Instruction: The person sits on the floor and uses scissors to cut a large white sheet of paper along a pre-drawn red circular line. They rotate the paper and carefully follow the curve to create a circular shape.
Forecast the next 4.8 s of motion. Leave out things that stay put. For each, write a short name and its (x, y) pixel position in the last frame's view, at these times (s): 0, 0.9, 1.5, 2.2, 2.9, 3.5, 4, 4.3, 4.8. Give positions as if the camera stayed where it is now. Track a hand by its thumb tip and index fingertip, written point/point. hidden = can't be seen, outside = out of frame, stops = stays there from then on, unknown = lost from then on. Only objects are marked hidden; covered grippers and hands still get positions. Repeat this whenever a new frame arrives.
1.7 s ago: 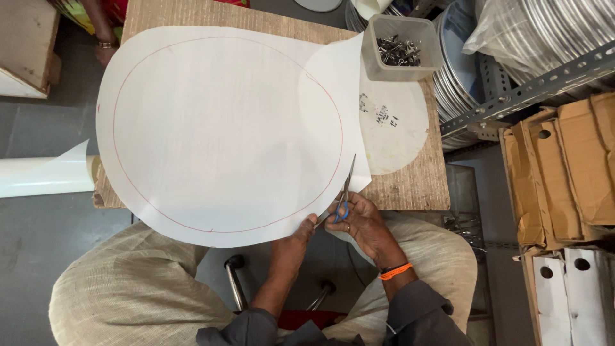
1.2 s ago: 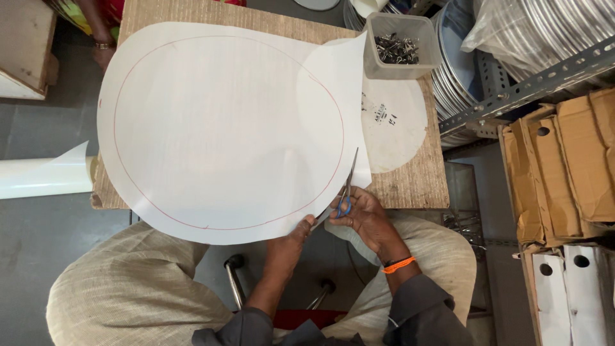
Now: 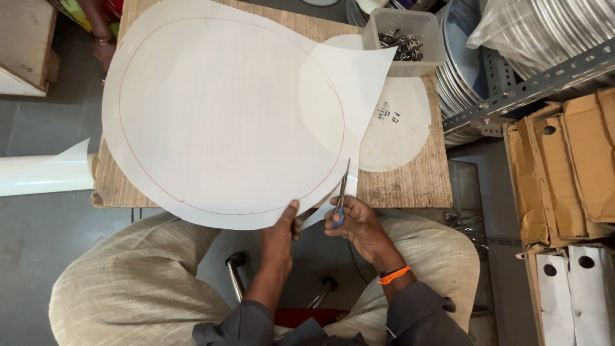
blue-handled scissors: (342, 198) (350, 187) (350, 188) (345, 188) (350, 185) (350, 186) (348, 189) (349, 182) (353, 180)
right hand: (335, 215)/(332, 202) (343, 204)/(340, 195) (343, 205)/(340, 194) (340, 205)/(336, 195) (346, 201)/(341, 191) (343, 202)/(341, 192) (342, 202)/(338, 192) (344, 195)/(341, 187) (348, 190)/(345, 186)

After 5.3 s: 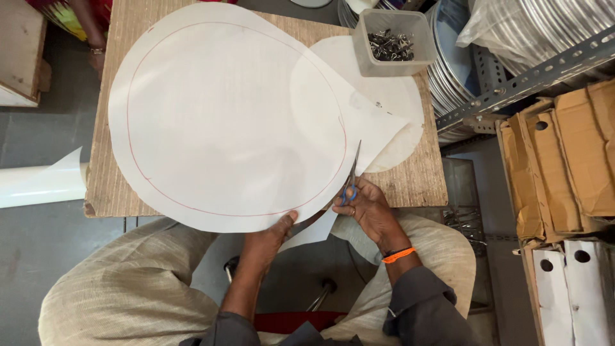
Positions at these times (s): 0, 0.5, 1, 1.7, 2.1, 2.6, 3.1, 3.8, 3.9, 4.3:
blue-handled scissors: (352, 179) (344, 188) (350, 181) (352, 176) (352, 176) (346, 184) (351, 176) (355, 174) stops
left hand: (295, 212)/(288, 210) (286, 198)/(284, 205) (300, 206)/(296, 207) (298, 206)/(295, 212) (297, 207)/(292, 212) (289, 199)/(289, 206) (297, 206)/(295, 212) stops
right hand: (347, 191)/(343, 186) (341, 203)/(335, 193) (345, 194)/(343, 188) (350, 193)/(344, 183) (351, 186)/(345, 179) (344, 200)/(339, 191) (351, 187)/(346, 186) (351, 188)/(349, 185) (350, 191)/(348, 184) (354, 188)/(352, 182)

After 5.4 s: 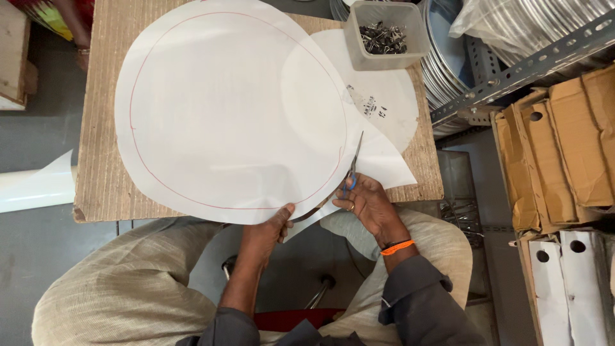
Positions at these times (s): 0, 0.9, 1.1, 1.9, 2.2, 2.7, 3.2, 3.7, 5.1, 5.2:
blue-handled scissors: (353, 169) (355, 167) (354, 166) (353, 168) (353, 171) (356, 172) (358, 173) (359, 168) (365, 170) (362, 172)
curved white paper offcut: hidden hidden hidden (336, 211) (331, 213) (331, 218) (335, 222) (337, 221) (345, 238) (343, 242)
left hand: (292, 206)/(289, 211) (287, 208)/(283, 214) (284, 210)/(280, 216) (293, 206)/(292, 214) (292, 206)/(291, 214) (291, 209)/(288, 216) (281, 204)/(275, 206) (298, 207)/(296, 218) (284, 210)/(280, 215) (291, 206)/(288, 213)

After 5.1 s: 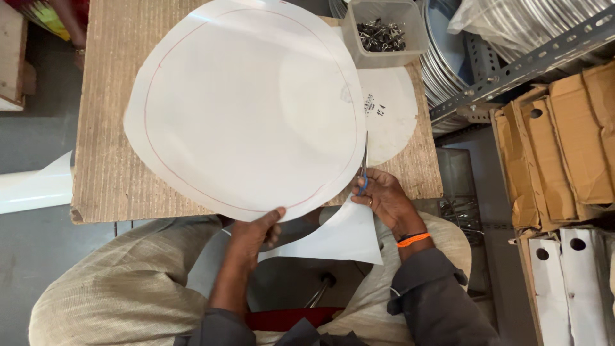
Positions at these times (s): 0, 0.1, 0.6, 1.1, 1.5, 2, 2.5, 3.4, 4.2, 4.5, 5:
white sheet with red circle: (248, 110) (247, 110) (245, 112) (247, 113) (248, 114) (250, 110) (248, 113) (259, 114) (265, 113) (258, 114) (215, 123)
blue-handled scissors: (364, 170) (361, 172) (362, 167) (364, 166) (366, 165) (363, 171) (365, 169) (371, 169) (398, 178) (419, 164) (383, 89)
curved white paper offcut: (344, 238) (342, 243) (343, 242) (346, 245) (345, 244) (346, 245) (348, 246) (278, 276) stops
left hand: (282, 211)/(278, 215) (290, 206)/(286, 214) (298, 210)/(293, 217) (294, 213)/(290, 219) (292, 214)/(287, 223) (298, 208)/(295, 211) (297, 214)/(294, 224) (274, 215)/(267, 218) (223, 196)/(237, 206) (204, 191)/(220, 198) (155, 221)/(162, 234)
right hand: (360, 181)/(357, 176) (357, 184)/(354, 178) (359, 181)/(356, 176) (361, 183)/(356, 172) (364, 182)/(359, 171) (359, 182)/(356, 175) (360, 180)/(359, 174) (362, 182)/(361, 174) (385, 193)/(386, 181) (407, 182)/(410, 165) (353, 104)/(358, 107)

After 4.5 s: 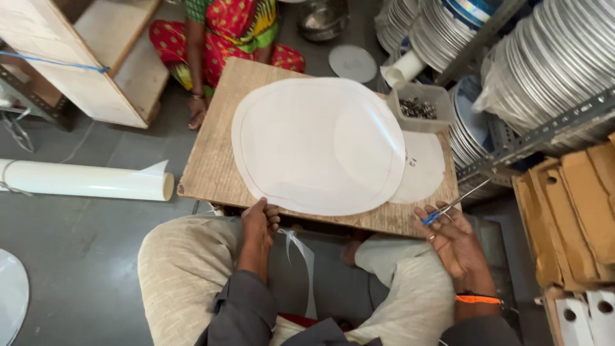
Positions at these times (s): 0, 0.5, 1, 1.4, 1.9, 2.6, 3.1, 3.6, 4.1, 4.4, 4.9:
white sheet with red circle: (318, 146) (287, 144) (287, 140) (291, 137) (291, 139) (302, 151) (314, 133) (300, 131) (304, 130) (291, 134) (286, 134)
blue-handled scissors: (449, 207) (424, 143) (396, 150) (397, 148) (386, 144) (388, 153) (397, 144) (364, 243) (346, 224) (348, 222) (351, 218)
left hand: (262, 198)/(272, 206) (225, 206)/(226, 219) (201, 145)/(198, 121) (233, 156)/(227, 131) (229, 167)/(210, 133) (213, 160)/(190, 141) (290, 204)/(278, 205) (294, 205)/(299, 208) (299, 207)/(302, 210) (307, 211)/(307, 213) (329, 212)/(325, 216)
right hand: (437, 220)/(441, 207) (397, 150)/(400, 155) (381, 157)/(385, 168) (385, 160)/(388, 163) (380, 158)/(382, 140) (383, 167)/(386, 147) (391, 148)/(386, 146) (357, 248)/(358, 243) (338, 231)/(337, 228) (339, 232)/(340, 227) (340, 228)/(343, 221)

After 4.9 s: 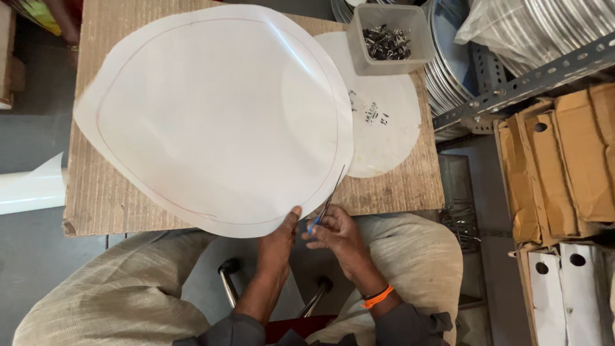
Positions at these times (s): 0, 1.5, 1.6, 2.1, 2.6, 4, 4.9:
white sheet with red circle: (219, 120) (226, 124) (231, 125) (247, 125) (237, 125) (284, 124) (247, 131)
blue-handled scissors: (324, 209) (328, 211) (330, 211) (334, 211) (337, 206) (339, 210) (348, 205)
left hand: (297, 209)/(293, 212) (300, 212)/(296, 218) (301, 214)/(298, 220) (300, 215)/(296, 221) (300, 218)/(297, 225) (306, 220)/(303, 225) (305, 221)/(301, 227)
right hand: (313, 226)/(315, 212) (318, 231)/(321, 215) (318, 229)/(321, 214) (321, 228)/(325, 217) (323, 222)/(327, 212) (324, 225)/(328, 215) (334, 221)/(337, 209)

